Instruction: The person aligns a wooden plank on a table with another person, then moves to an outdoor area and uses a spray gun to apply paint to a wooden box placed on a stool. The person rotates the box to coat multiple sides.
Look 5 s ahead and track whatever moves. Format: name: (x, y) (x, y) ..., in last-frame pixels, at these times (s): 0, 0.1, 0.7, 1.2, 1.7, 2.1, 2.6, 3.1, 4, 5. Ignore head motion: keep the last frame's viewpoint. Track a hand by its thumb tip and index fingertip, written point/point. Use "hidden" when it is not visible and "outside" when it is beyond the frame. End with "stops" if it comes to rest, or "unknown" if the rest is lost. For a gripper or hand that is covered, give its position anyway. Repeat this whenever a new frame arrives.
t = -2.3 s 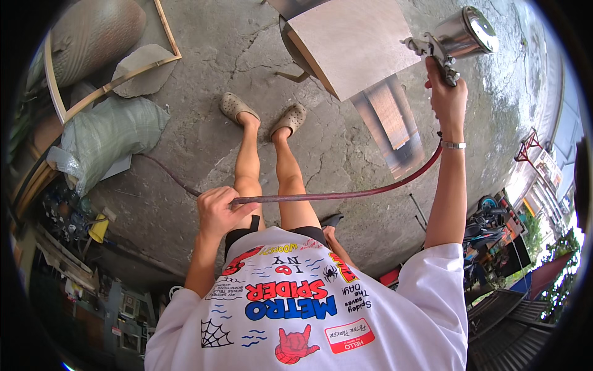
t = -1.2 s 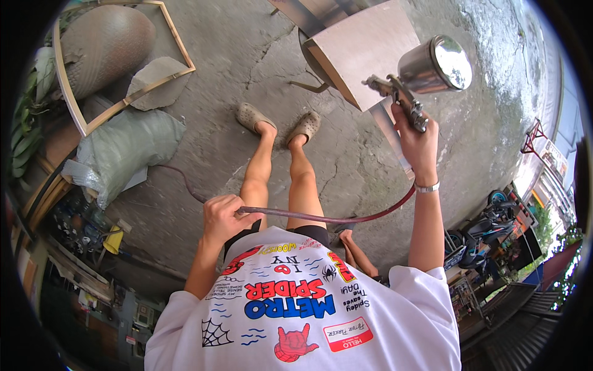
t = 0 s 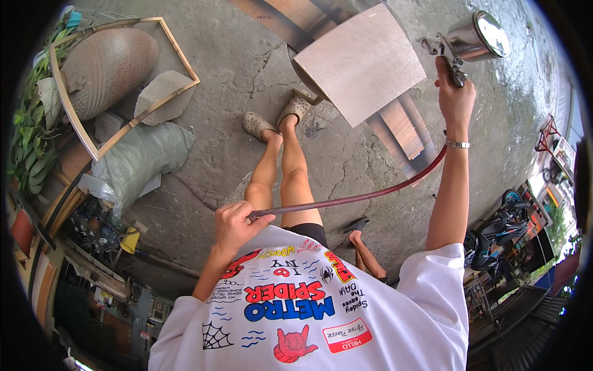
silver spray gun with metal paint cup: (461, 46) (469, 46) (417, 71) (370, 96) (438, 32) (467, 19) (422, 23) (378, 44) (412, 12) (448, 222)
long dark red air hose: (347, 199) (351, 194) (327, 220) (318, 234) (334, 199) (347, 181) (327, 202) (310, 219) (321, 204) (298, 282)
left hand: (272, 217)/(251, 218) (275, 215)/(253, 217) (261, 218)/(237, 219) (257, 220)/(232, 219) (261, 212)/(238, 215) (272, 211)/(250, 216) (256, 213)/(238, 213) (251, 218)/(228, 220) (252, 217)/(234, 217) (272, 211)/(275, 189)
right hand: (436, 59)/(440, 81) (446, 57)/(449, 77) (390, 100)/(396, 106) (348, 140)/(357, 137) (411, 54)/(419, 75) (439, 27)/(442, 49) (397, 44)/(406, 67) (357, 77)/(368, 80) (388, 30)/(401, 56) (401, 243)/(395, 213)

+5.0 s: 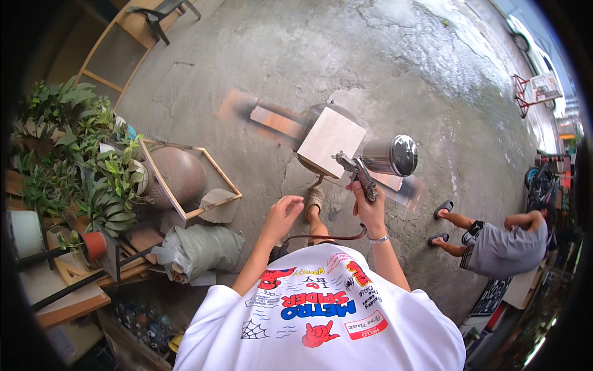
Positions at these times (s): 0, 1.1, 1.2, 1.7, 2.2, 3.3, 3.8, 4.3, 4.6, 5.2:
silver spray gun with metal paint cup: (374, 164) (345, 264) (350, 260) (374, 238) (368, 252) (372, 228) (342, 198) (320, 175) (315, 161) (373, 195)
long dark red air hose: (324, 237) (292, 284) (298, 283) hidden hidden (275, 224) (254, 209) (245, 202) (240, 201) (284, 211)
left hand: (302, 205)/(301, 199) (296, 257)/(300, 244) (300, 254)/(303, 242) (361, 288)/(369, 284) (345, 286)/(349, 271) (251, 192)/(241, 194) (216, 177)/(208, 190) (210, 173)/(203, 186) (210, 170)/(204, 183) (249, 185)/(239, 190)
right hand: (355, 181)/(352, 178) (318, 285)/(319, 276) (323, 282)/(324, 272) (342, 272)/(345, 255) (337, 271)/(343, 260) (353, 225)/(349, 232) (320, 196)/(317, 203) (297, 177)/(298, 183) (291, 167)/(293, 174) (354, 195)/(350, 204)

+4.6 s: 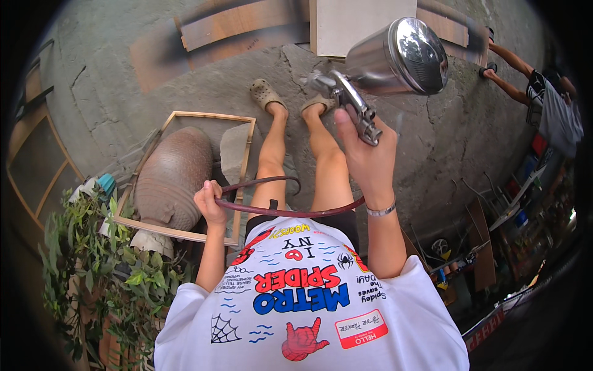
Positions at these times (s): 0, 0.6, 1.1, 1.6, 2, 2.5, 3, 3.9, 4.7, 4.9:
silver spray gun with metal paint cup: (375, 74) (475, 97) (441, 85) (403, 69) (394, 49) (455, 66) (478, 77) (391, 33) (458, 50) (477, 56)
long dark red air hose: (289, 214) (362, 186) (333, 195) (311, 201) (310, 204) (344, 187) (352, 177) (313, 194) (345, 180) (357, 169)
left hand: (205, 181)/(215, 200) (276, 167)/(267, 184) (241, 169)/(244, 191) (226, 169)/(232, 192) (226, 169)/(232, 191) (256, 167)/(251, 184) (258, 164)/(253, 181) (228, 168)/(232, 189) (255, 166)/(251, 183) (266, 163)/(259, 180)
right hand: (337, 113)/(344, 115) (448, 102)/(441, 112) (410, 101)/(405, 111) (369, 95)/(370, 103) (358, 83)/(362, 90) (425, 79)/(421, 96) (453, 80)/(442, 93) (356, 64)/(358, 70) (426, 60)/(422, 79) (448, 59)/(441, 79)

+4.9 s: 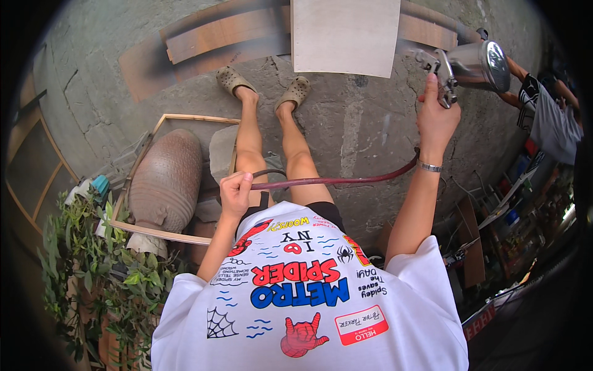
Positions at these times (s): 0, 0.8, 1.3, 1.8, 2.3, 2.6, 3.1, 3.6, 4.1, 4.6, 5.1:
silver spray gun with metal paint cup: (461, 70) (398, 44) (372, 25) (436, 44) (482, 68) (428, 39) (384, 16) (385, 7) (440, 29) (480, 50) (404, 9)
long dark red air hose: (332, 181) (302, 189) (296, 195) (319, 182) (336, 162) (315, 177) (298, 181) (297, 182) (324, 171) (339, 158) (306, 173)
left hand: (249, 172)/(243, 187) (222, 171)/(224, 189) (220, 172)/(223, 190) (238, 170)/(234, 185) (250, 168)/(244, 183) (229, 168)/(227, 184) (220, 170)/(223, 188) (220, 170)/(223, 189) (238, 166)/(235, 183) (248, 164)/(243, 180) (225, 167)/(226, 184)
right hand: (428, 74)/(421, 92) (360, 66)/(361, 80) (336, 58)/(342, 66) (399, 56)/(398, 75) (447, 60)/(434, 74) (398, 50)/(390, 69) (347, 41)/(351, 62) (345, 31)/(351, 48) (407, 38)/(404, 59) (449, 46)/(437, 60) (369, 26)/(368, 46)

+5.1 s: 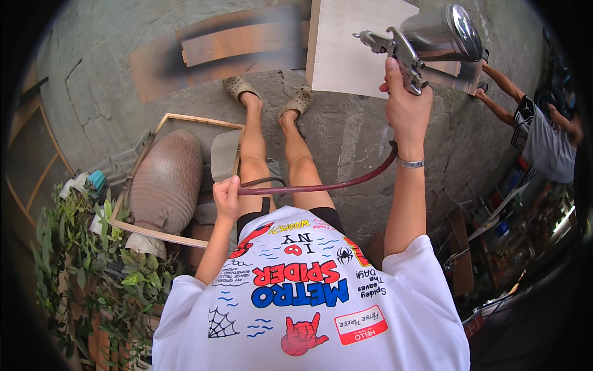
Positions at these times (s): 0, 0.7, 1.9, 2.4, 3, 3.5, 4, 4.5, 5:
silver spray gun with metal paint cup: (422, 45) (417, 31) (459, 56) (413, 14) (428, 2) (481, 47) (510, 131) (495, 173) (509, 126)
long dark red air hose: (317, 188) (314, 189) (336, 176) (315, 178) (325, 167) (354, 163) (365, 180) (400, 234) (450, 197)
left hand: (235, 176)/(234, 192) (234, 175)/(233, 191) (243, 170)/(239, 188) (230, 172)/(232, 191) (236, 171)/(235, 189) (263, 170)/(256, 187) (283, 170)/(275, 162) (243, 123)/(237, 124) (271, 178)/(274, 179)
right hand: (389, 58)/(384, 75) (379, 50)/(378, 62) (431, 60)/(420, 74) (380, 31)/(375, 50) (391, 11)/(391, 36) (453, 44)/(445, 60) (485, 127)/(468, 119) (466, 175)/(451, 166) (476, 143)/(476, 131)

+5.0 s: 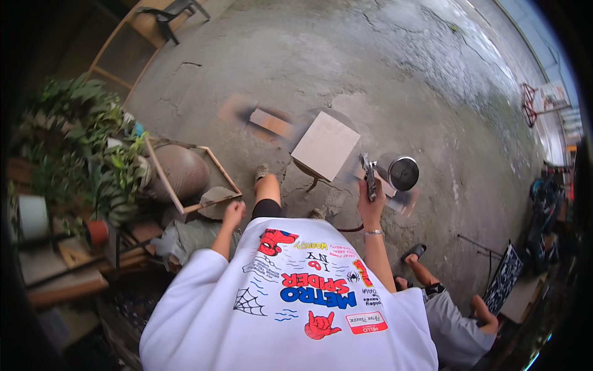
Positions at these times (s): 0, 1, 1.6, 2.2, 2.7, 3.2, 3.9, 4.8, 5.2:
silver spray gun with metal paint cup: (386, 173) (334, 213) (392, 283) (454, 240) (459, 225) (394, 225) (426, 221) (391, 196) (382, 192)
long dark red air hose: (347, 230) (294, 290) (331, 313) (371, 304) (383, 296) (362, 309) (368, 294) (353, 230) (350, 218)
left hand: (241, 203)/(241, 208) (284, 254)/(286, 248) (297, 301)/(290, 303) (303, 295)/(298, 299) (320, 304)/(316, 309) (330, 335)/(332, 338) (326, 289)/(322, 294) (329, 228)/(324, 226) (331, 217)/(323, 213)
right hand: (360, 181)/(365, 180) (309, 238)/(312, 229) (355, 300)/(357, 292) (433, 254)/(429, 254) (442, 238)/(438, 239) (376, 253)/(378, 253) (409, 238)/(408, 240) (374, 204)/(375, 202) (367, 198)/(368, 196)

